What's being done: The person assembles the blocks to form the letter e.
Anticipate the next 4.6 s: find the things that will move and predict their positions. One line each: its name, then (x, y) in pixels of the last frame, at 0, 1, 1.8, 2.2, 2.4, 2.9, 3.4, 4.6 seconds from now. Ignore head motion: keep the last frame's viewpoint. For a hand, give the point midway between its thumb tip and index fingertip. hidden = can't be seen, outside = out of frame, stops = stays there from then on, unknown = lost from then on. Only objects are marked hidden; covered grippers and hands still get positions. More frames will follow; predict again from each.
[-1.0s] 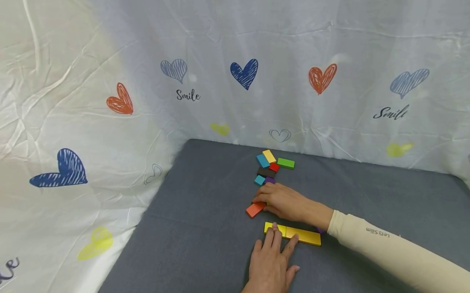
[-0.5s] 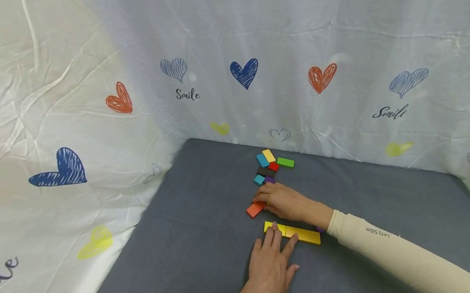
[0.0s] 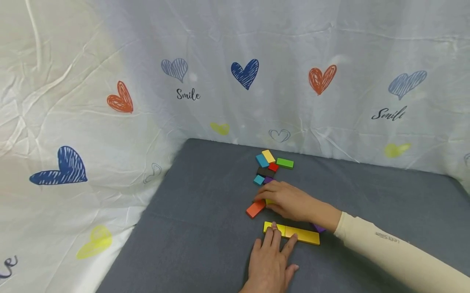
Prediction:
blue rectangular block: (262, 161) (262, 161) (262, 161) (262, 161) (262, 161) (262, 161) (262, 159) (218, 206)
left hand: (299, 253) (300, 254) (297, 241) (265, 213) (253, 190) (261, 158) (262, 161) (211, 209)
right hand: (260, 205) (326, 240) (324, 251) (325, 251) (326, 251) (326, 249) stops

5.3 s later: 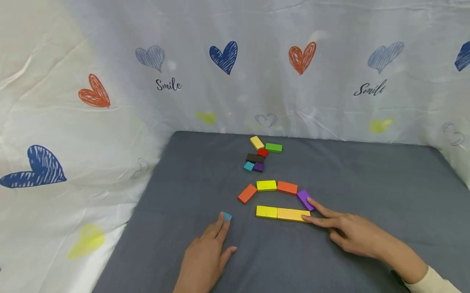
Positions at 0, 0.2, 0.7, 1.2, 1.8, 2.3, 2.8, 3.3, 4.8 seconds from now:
blue rectangular block: (225, 218) (230, 220) (236, 216) (240, 214) stops
left hand: (231, 236) (239, 239) (246, 233) (250, 229) (250, 229) (249, 228) (249, 228) (249, 228) (251, 168)

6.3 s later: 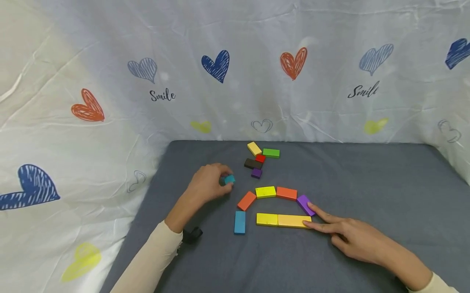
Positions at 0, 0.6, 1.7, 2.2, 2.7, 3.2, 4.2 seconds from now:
small blue square block: (229, 179) (250, 210) (252, 216) stops
left hand: (231, 181) (251, 211) (252, 216) (252, 219) (253, 219) (259, 214) (249, 161)

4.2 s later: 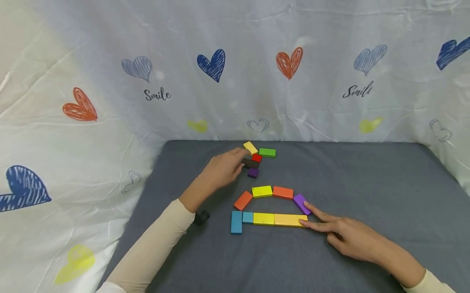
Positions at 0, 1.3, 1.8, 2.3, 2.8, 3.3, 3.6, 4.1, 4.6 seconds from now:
dark brown rectangular block: (250, 163) (223, 165) (207, 186) (203, 215) (206, 236) (232, 257) (239, 254) (241, 250) (241, 250)
left hand: (245, 161) (218, 169) (202, 191) (199, 221) (205, 246) (232, 265) (241, 264) (243, 260) (243, 259)

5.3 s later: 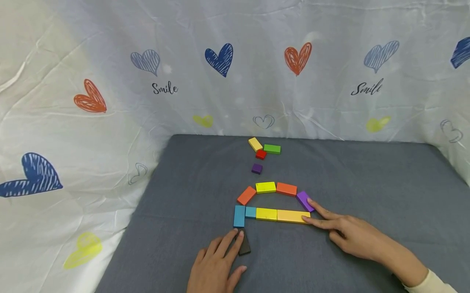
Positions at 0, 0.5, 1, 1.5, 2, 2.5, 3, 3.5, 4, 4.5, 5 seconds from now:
green rectangular block: (272, 148) (272, 148) (272, 148) (272, 148) (272, 148) (272, 148) (272, 148) (274, 149) (275, 150) (278, 152) (278, 181)
left hand: (245, 252) (245, 252) (239, 243) (232, 206) (250, 164) (262, 144) (270, 143) (274, 148) (275, 150) (279, 154) (279, 183)

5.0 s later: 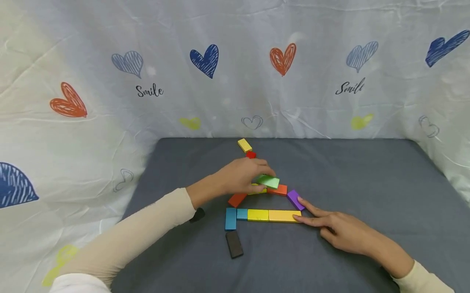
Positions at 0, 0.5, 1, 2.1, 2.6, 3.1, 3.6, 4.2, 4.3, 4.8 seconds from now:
green rectangular block: (267, 181) (271, 247) (256, 262) (250, 268) stops
left hand: (269, 183) (271, 248) (258, 268) (252, 273) (251, 272) (251, 272) (251, 272) (254, 269) (256, 261) (250, 166)

